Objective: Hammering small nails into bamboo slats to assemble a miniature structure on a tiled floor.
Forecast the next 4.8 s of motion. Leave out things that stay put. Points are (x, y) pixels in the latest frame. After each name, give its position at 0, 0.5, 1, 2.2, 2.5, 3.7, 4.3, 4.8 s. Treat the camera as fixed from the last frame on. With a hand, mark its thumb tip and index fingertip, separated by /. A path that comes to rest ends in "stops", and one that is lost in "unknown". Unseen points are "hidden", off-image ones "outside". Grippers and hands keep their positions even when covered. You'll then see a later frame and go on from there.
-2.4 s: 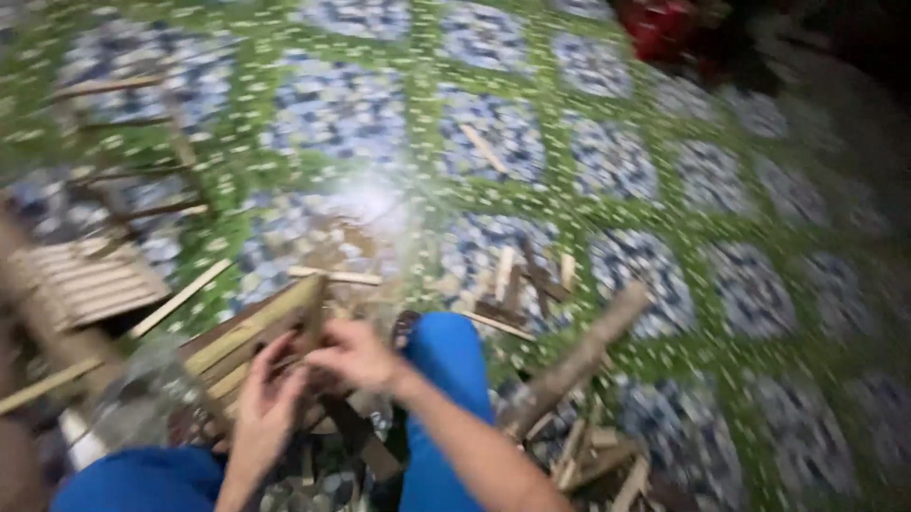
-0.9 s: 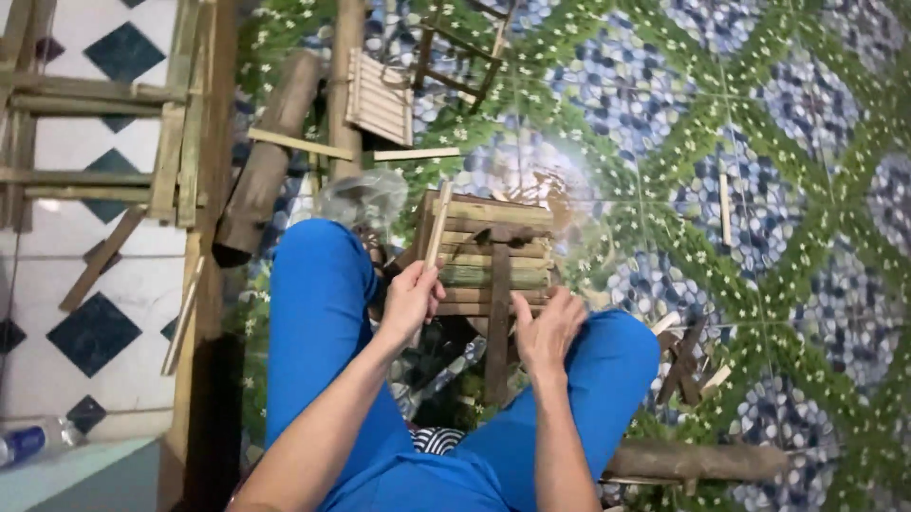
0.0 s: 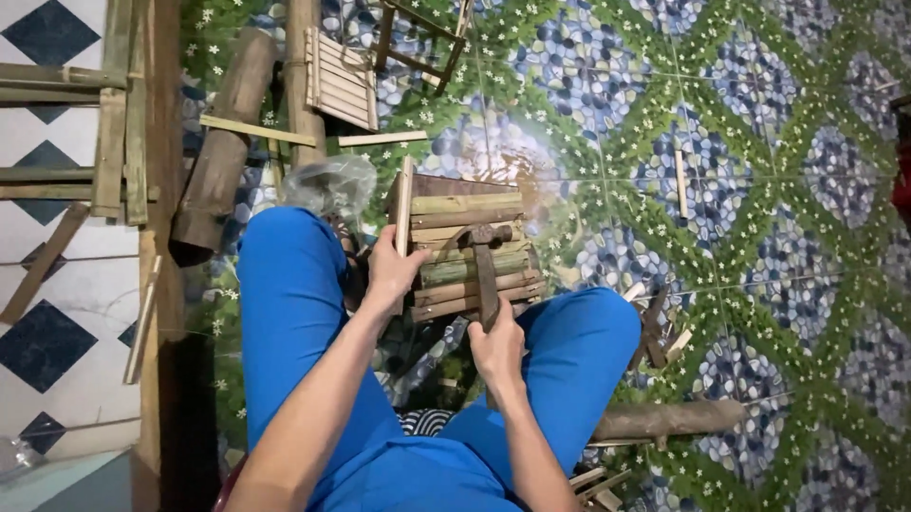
bamboo slat panel: (470, 256) (484, 279) (496, 286) stops
claw hammer with wooden handle: (487, 296) (498, 333) (509, 334) (510, 278) (504, 274) (495, 279) (495, 272) (487, 273)
thin bamboo strip: (404, 208) (416, 249) (429, 262) (458, 238) stops
left hand: (436, 255)/(410, 234) (445, 296)/(423, 280) (426, 292)/(422, 298) (444, 248)/(438, 257) (444, 248)/(443, 255) (447, 248)/(440, 238) (441, 246)/(445, 253) (442, 251)/(435, 240)
right hand: (474, 330)/(495, 300) (486, 360)/(497, 332) (497, 357)/(498, 346) (503, 278)/(498, 291) (501, 274)/(496, 287) (488, 281)/(494, 284) (492, 278)/(495, 283) (476, 279)/(481, 274)

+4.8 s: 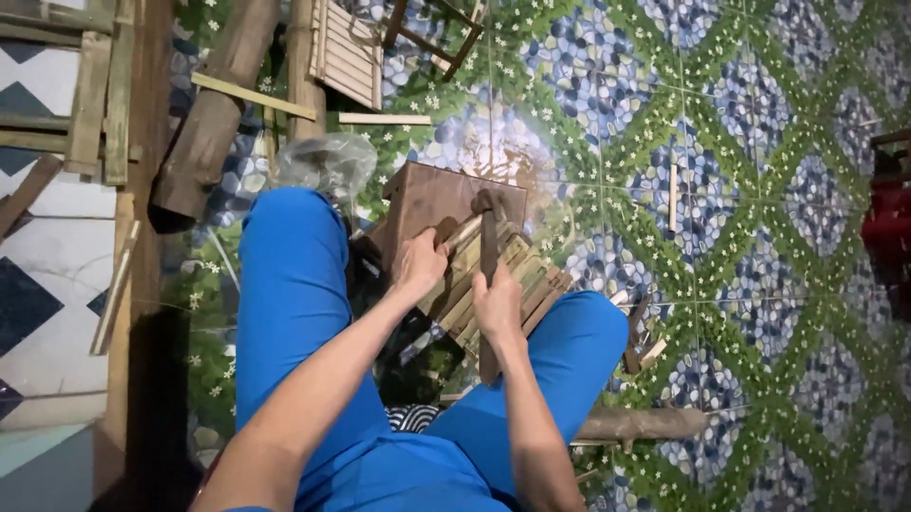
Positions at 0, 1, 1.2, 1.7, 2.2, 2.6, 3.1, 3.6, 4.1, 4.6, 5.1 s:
claw hammer with wooden handle: (490, 276) (534, 300) (527, 302) (511, 306) (501, 301) (498, 303) (512, 281) (523, 310) (544, 311) stops
thin bamboo strip: (458, 235) (487, 246) (485, 248) (477, 245) (476, 237) (450, 239) (591, 283) hidden hidden hidden hidden
left hand: (443, 247)/(435, 235) (470, 250)/(469, 273) (471, 253)/(470, 276) (469, 250)/(467, 274) (465, 252)/(468, 279) (444, 244)/(450, 267) (555, 310)/(566, 297) (580, 241)/(591, 219) (468, 214)/(475, 201) (437, 184)/(443, 179) (434, 190)/(439, 181)
right hand: (476, 279)/(480, 273) (533, 277)/(533, 280) (527, 276)/(528, 274) (506, 280)/(514, 280) (498, 276)/(503, 281) (496, 277)/(497, 285) (508, 290)/(512, 289) (527, 287)/(529, 287) (545, 282)/(544, 286) stops

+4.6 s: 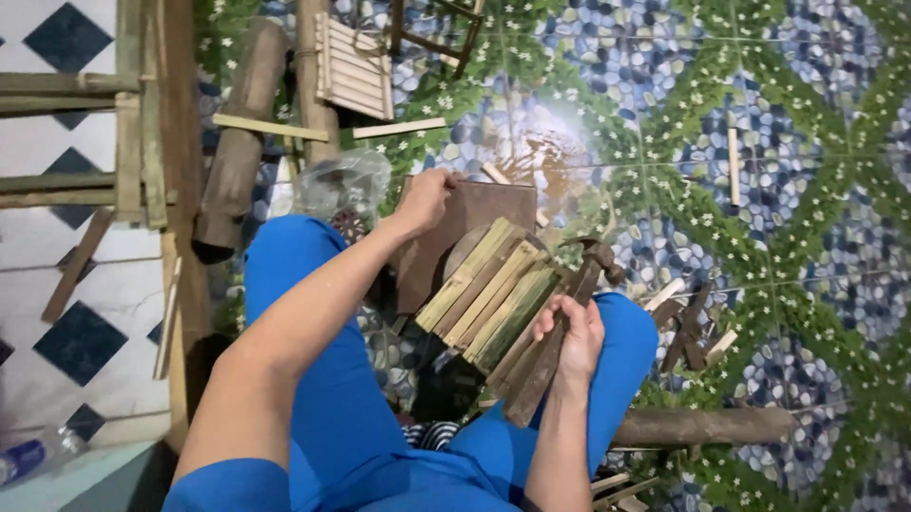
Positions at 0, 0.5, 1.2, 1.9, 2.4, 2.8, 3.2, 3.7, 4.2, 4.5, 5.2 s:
bamboo slat panel: (495, 302) (495, 302) (495, 302) (514, 303) (496, 284) (484, 279) (481, 277) (475, 274) (483, 271) (483, 271) (487, 264)
claw hammer with wooden handle: (561, 329) (557, 330) (554, 327) (575, 328) (562, 329) (572, 332) (548, 337) (537, 327) (568, 381) (568, 377) (564, 372)
left hand: (452, 189)/(458, 182) (440, 200)/(444, 190) (428, 191)/(435, 182) (471, 293)/(462, 258) (466, 248)/(460, 230) (505, 315)/(502, 261) (506, 316)/(503, 263) (506, 313)/(503, 262) (512, 343)/(513, 285) (513, 356)/(519, 296) (449, 330)/(425, 284)
right hand: (565, 294)/(564, 301) (558, 298)/(562, 300) (553, 296)/(571, 290) (571, 306)/(598, 299) (555, 306)/(582, 299) (572, 321)/(596, 305) (543, 299)/(544, 287) (528, 286)/(523, 272) (568, 342)/(564, 323) (572, 337)/(569, 322) (557, 334)/(562, 321)

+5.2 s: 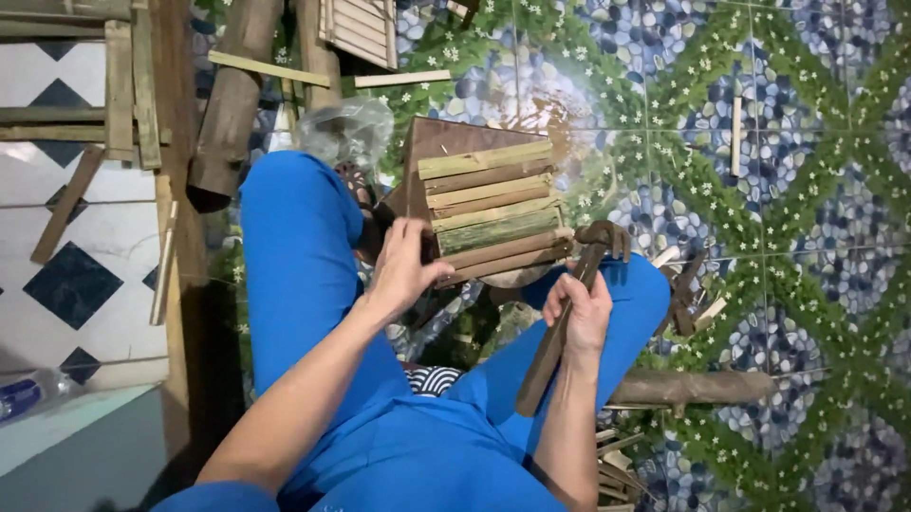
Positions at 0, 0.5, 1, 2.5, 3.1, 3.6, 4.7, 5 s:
bamboo slat panel: (492, 210) (494, 209) (493, 209) (501, 212) (488, 214) (487, 214) (491, 193) (495, 237)
claw hammer with wooden handle: (568, 313) (516, 266) (517, 268) (492, 290) (555, 294) (585, 302) (608, 308) (586, 295)
left hand: (454, 276)/(430, 230) (444, 294)/(438, 256) (446, 291)/(433, 257) (442, 202)/(435, 208) (435, 206)/(428, 216) (431, 217)/(425, 220) (433, 177)/(430, 182) (472, 175)/(463, 180)
right hand: (562, 277)/(567, 265) (507, 245)/(513, 229) (508, 246)/(512, 231) (474, 259)/(473, 268) (560, 262)/(558, 268) (601, 263)/(597, 251) (620, 271)/(624, 259) (601, 251)/(604, 248)

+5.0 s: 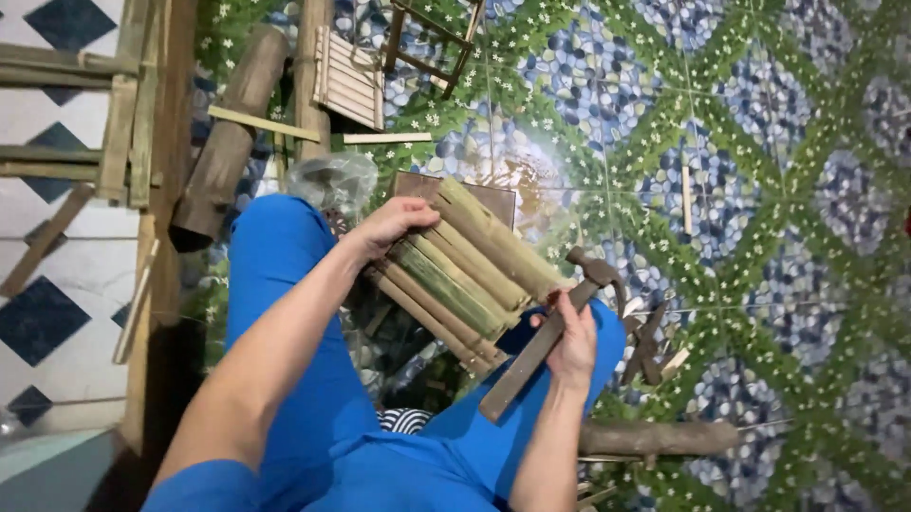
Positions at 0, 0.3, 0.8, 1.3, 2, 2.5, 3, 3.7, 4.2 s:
bamboo slat panel: (464, 277) (459, 270) (461, 261) (447, 252) (445, 254) (443, 252) (441, 250) (460, 263) (459, 258)
claw hammer with wooden handle: (548, 334) (533, 320) (525, 309) (523, 313) (513, 328) (515, 325) (516, 330) (535, 337) (530, 341)
left hand: (444, 220)/(436, 225) (447, 214)/(439, 218) (455, 220)/(442, 196) (501, 305)/(497, 260) (496, 304)/(498, 259) (493, 303)/(496, 260) (487, 306)/(495, 292) (423, 235)/(403, 204) (418, 237)/(403, 231)
right hand: (561, 293)/(564, 291) (533, 283)/(544, 280) (522, 272)/(531, 272) (526, 276)/(534, 277) (512, 287)/(513, 293) (515, 291)/(520, 286) (511, 297)/(528, 272) (547, 300)/(552, 284) (533, 304)/(541, 296)

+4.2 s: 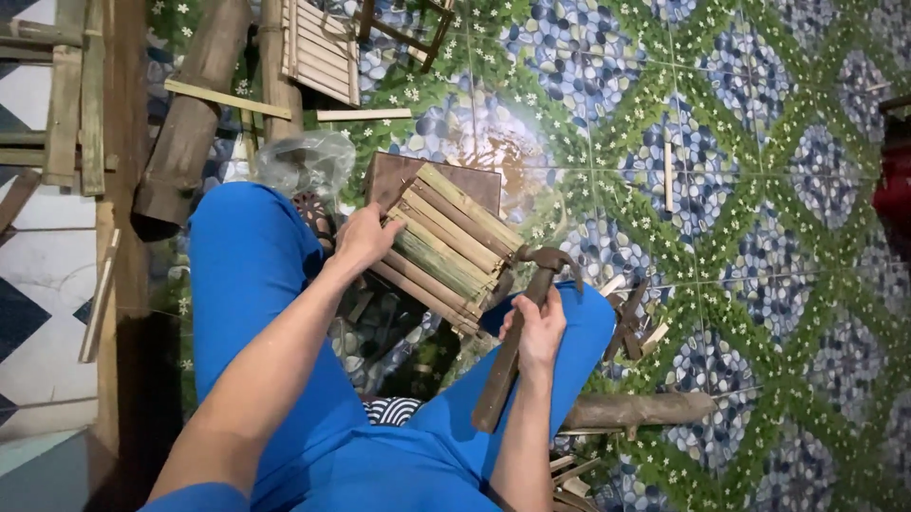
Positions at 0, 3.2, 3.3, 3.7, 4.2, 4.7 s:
bamboo slat panel: (444, 246) outside outside outside outside outside
left hand: (401, 225)/(384, 219) outside/(403, 6) outside/(403, 7) outside/(402, 3) outside/(398, 4) outside

